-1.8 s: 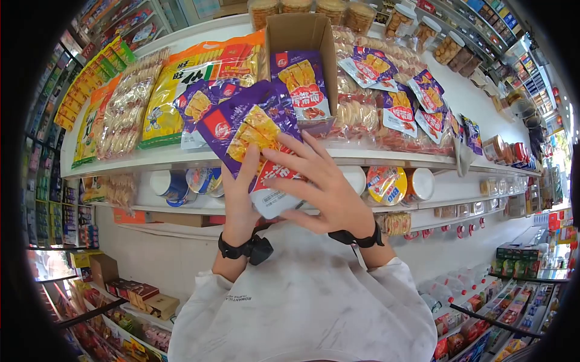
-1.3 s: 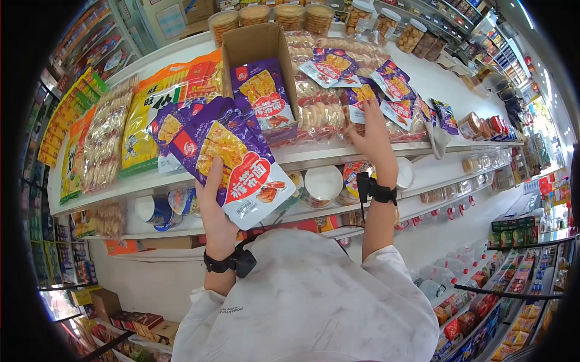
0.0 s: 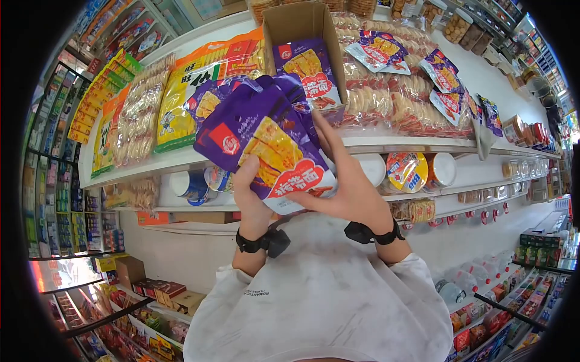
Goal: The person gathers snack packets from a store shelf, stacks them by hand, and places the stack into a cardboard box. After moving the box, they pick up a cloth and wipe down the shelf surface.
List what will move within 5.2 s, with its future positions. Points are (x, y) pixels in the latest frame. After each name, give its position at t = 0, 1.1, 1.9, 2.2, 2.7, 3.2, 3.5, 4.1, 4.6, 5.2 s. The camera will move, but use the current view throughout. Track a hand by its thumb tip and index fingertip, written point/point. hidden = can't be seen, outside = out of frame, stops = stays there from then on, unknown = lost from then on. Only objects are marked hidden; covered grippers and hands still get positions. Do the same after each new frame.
stack of purple snack packets: (283, 101) (273, 112) hidden hidden hidden hidden hidden hidden hidden hidden
purple snack packet: (270, 156) (294, 156) (307, 40) (304, 40) (309, 54) (311, 56) (314, 59) (306, 58) stops
purple snack packet: (377, 51) (377, 51) (377, 51) (377, 51) (377, 51) (377, 51) (377, 50) (422, 55) (274, 134) (275, 145)
purple snack packet: (397, 67) (397, 67) (397, 67) (397, 67) (397, 67) (397, 67) (397, 67) (397, 67) (397, 67) (419, 36)
left hand: (247, 158)/(262, 134) (288, 143)/(259, 123) (298, 37)/(266, 17) (302, 38)/(263, 16) (304, 56)/(296, 30) (334, 68)/(314, 38) (332, 74)/(315, 42) (311, 87)/(307, 63) (258, 133)/(270, 112) (239, 133)/(277, 116)
right hand: (292, 200)/(321, 110) (295, 175)/(318, 109) (323, 55)/(347, 29) (320, 56)/(343, 23) (320, 63)/(331, 40) (388, 56)/(400, 48) (363, 70)/(385, 47) (437, 77)/(429, 69) (396, 74)/(402, 45) (432, 75)/(434, 69)

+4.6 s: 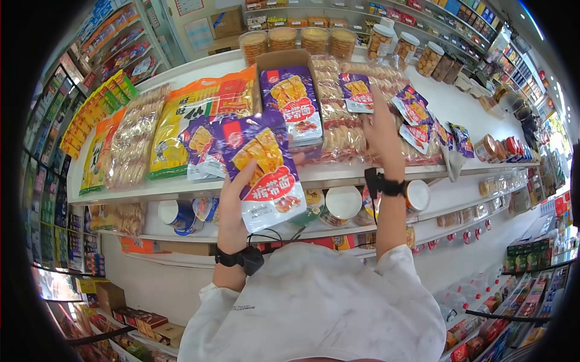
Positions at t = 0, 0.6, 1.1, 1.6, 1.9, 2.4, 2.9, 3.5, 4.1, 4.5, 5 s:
purple snack packet: (263, 167) (261, 177) (264, 133) hidden hidden hidden hidden hidden hidden hidden hidden
purple snack packet: (357, 92) (378, 82) (257, 173) (262, 180) (266, 176) hidden hidden hidden hidden hidden hidden
purple snack packet: (417, 135) (417, 135) (417, 135) (418, 133) (345, 153) (266, 185) (266, 185) (276, 185) hidden hidden hidden
purple snack packet: (411, 107) (411, 107) (411, 107) (411, 107) (411, 107) (402, 111) (401, 125) (396, 129) (271, 183) (265, 185) (268, 188)
purple snack packet: hidden hidden hidden hidden hidden (406, 100) (406, 100) (406, 100) (406, 100) (410, 102) (410, 111)
left hand: (251, 165)/(260, 148) (235, 164)/(266, 152) (253, 175)/(259, 155) (243, 180)/(261, 165) (240, 166)/(271, 153) (252, 182)/(266, 169) (254, 183)/(268, 168) (265, 180)/(279, 169) (261, 184)/(268, 168) (250, 186)/(261, 175) (255, 187)/(263, 176)
right hand: (368, 112)/(373, 86) (397, 111)/(400, 105) (333, 187)/(336, 150) (409, 141)/(414, 129) (343, 186)/(340, 156) (390, 122)/(408, 106) (395, 140)/(396, 136) (386, 151)/(398, 133) (291, 238)/(275, 204) (383, 111)/(389, 105) (407, 120)/(413, 114)

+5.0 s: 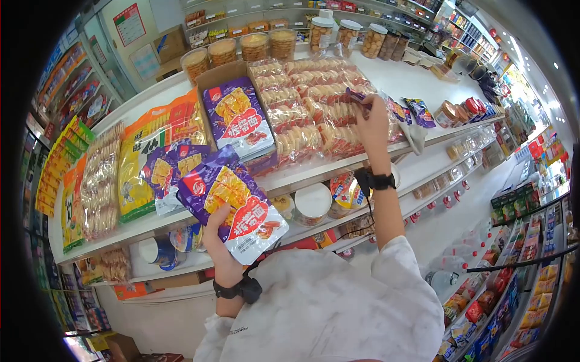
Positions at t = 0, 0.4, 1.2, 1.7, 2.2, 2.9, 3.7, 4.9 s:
purple snack packet: (359, 97) (348, 118) (237, 209) (213, 220) (205, 223) (206, 222) (189, 223) hidden
purple snack packet: (399, 111) (399, 111) (399, 111) (404, 110) (393, 101) (366, 79) (237, 213) (233, 162)
left hand: (220, 210)/(225, 196) (230, 203)/(232, 189) (207, 207)/(222, 191) (188, 217)/(195, 202) (186, 217)/(191, 204) (200, 217)/(206, 201) (207, 231)/(203, 207) (225, 176)/(195, 156)
right hand: (358, 106)/(363, 99) (365, 138)/(364, 123) (323, 154)/(319, 135) (383, 95)/(387, 99) (379, 88)/(383, 96) (381, 87)/(398, 68) (250, 253)/(234, 214) (264, 190)/(262, 164)

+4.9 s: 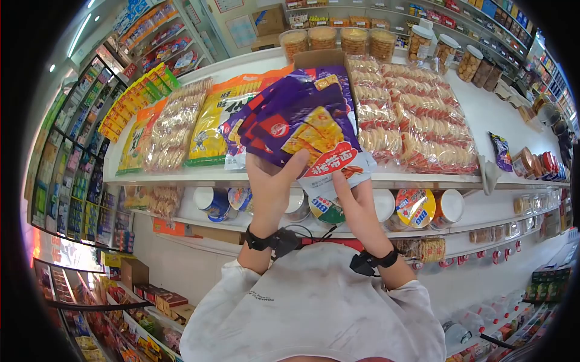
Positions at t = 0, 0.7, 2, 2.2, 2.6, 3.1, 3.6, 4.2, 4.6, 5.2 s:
purple snack packet: (313, 140) (286, 134) (317, 95) (314, 94) (307, 91) (307, 87) (304, 80) (306, 80) (307, 79) (314, 80)
left hand: (301, 150)/(278, 124) (277, 117)/(272, 107) (330, 82)/(287, 57) (325, 97)/(291, 67) (321, 96)/(298, 71) (322, 100)/(302, 70) (319, 101)/(305, 74) (325, 102)/(304, 68) (324, 104)/(292, 69) (317, 107)/(303, 83)
right hand: (334, 176)/(339, 152) (334, 166)/(391, 116) (329, 123)/(315, 62) (328, 119)/(314, 60) (320, 118)/(317, 63) (319, 117)/(314, 65) (322, 115)/(312, 69) (319, 114)/(309, 64) (322, 123)/(329, 65) (334, 132)/(346, 93)

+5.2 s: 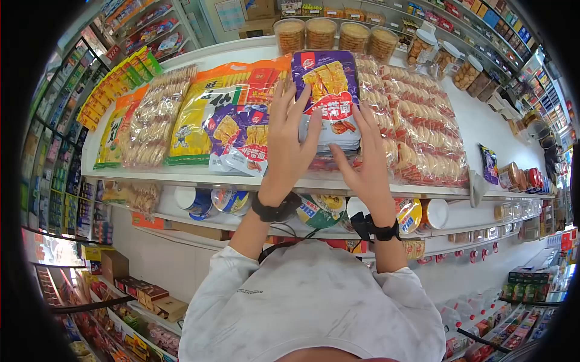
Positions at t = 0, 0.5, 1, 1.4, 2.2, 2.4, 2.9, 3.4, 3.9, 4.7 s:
purple snack packet: (328, 93) (337, 102) (341, 102) (333, 99) (319, 130) (322, 133) (324, 141) (337, 139) (328, 149) (328, 195)
open cardboard box: (329, 110) (329, 110) (329, 110) (329, 110) (329, 110) (329, 110) (329, 110) (329, 110) (324, 111) (314, 132)
left hand: (321, 116)/(308, 87) (325, 122)/(317, 94) (328, 120)/(286, 76) (328, 116)/(292, 74) (319, 106)/(266, 67) (331, 125)/(272, 69) (338, 134)/(282, 74) (351, 151)/(330, 85) (336, 162)/(323, 108) (325, 174)/(311, 127)
right hand: (336, 146)/(356, 107) (340, 134)/(364, 100) (339, 128)/(374, 93) (332, 110)/(370, 85) (319, 144)/(359, 93) (321, 149)/(366, 97) (330, 156)/(362, 109) (334, 158)/(371, 113) (361, 153)/(371, 115) (347, 131)/(342, 127)

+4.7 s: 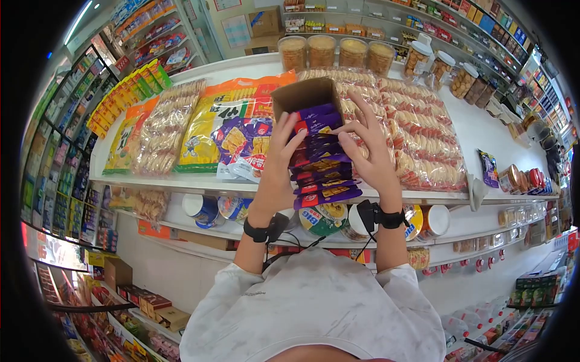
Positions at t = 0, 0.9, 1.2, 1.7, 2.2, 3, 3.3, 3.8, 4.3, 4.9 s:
purple snack packet: (326, 195) (330, 202) (338, 212) (329, 150) (329, 160) (336, 130) stops
open cardboard box: (314, 140) (321, 146) (329, 156) (325, 128) (327, 126) (335, 103) stops
purple snack packet: (259, 148) (259, 148) (259, 148) (259, 148) (259, 148) (259, 148) (259, 148) (259, 148) (264, 149) (246, 148)
left hand: (324, 177)/(310, 132) (313, 181)/(316, 131) (326, 193)/(331, 154) (334, 155)/(279, 92) (330, 167)/(289, 121) (337, 141)/(315, 107) (312, 143)/(296, 119) (263, 153)/(243, 137) (231, 147)/(215, 144) (237, 141)/(224, 136)
right hand: (342, 137)/(339, 134) (341, 145)/(344, 141) (343, 123)/(348, 118) (379, 122)/(368, 102) (341, 174)/(360, 136) (345, 145)/(366, 120) (363, 148)/(381, 126) (317, 188)/(313, 183) (255, 179)/(265, 151) (252, 179)/(248, 161)

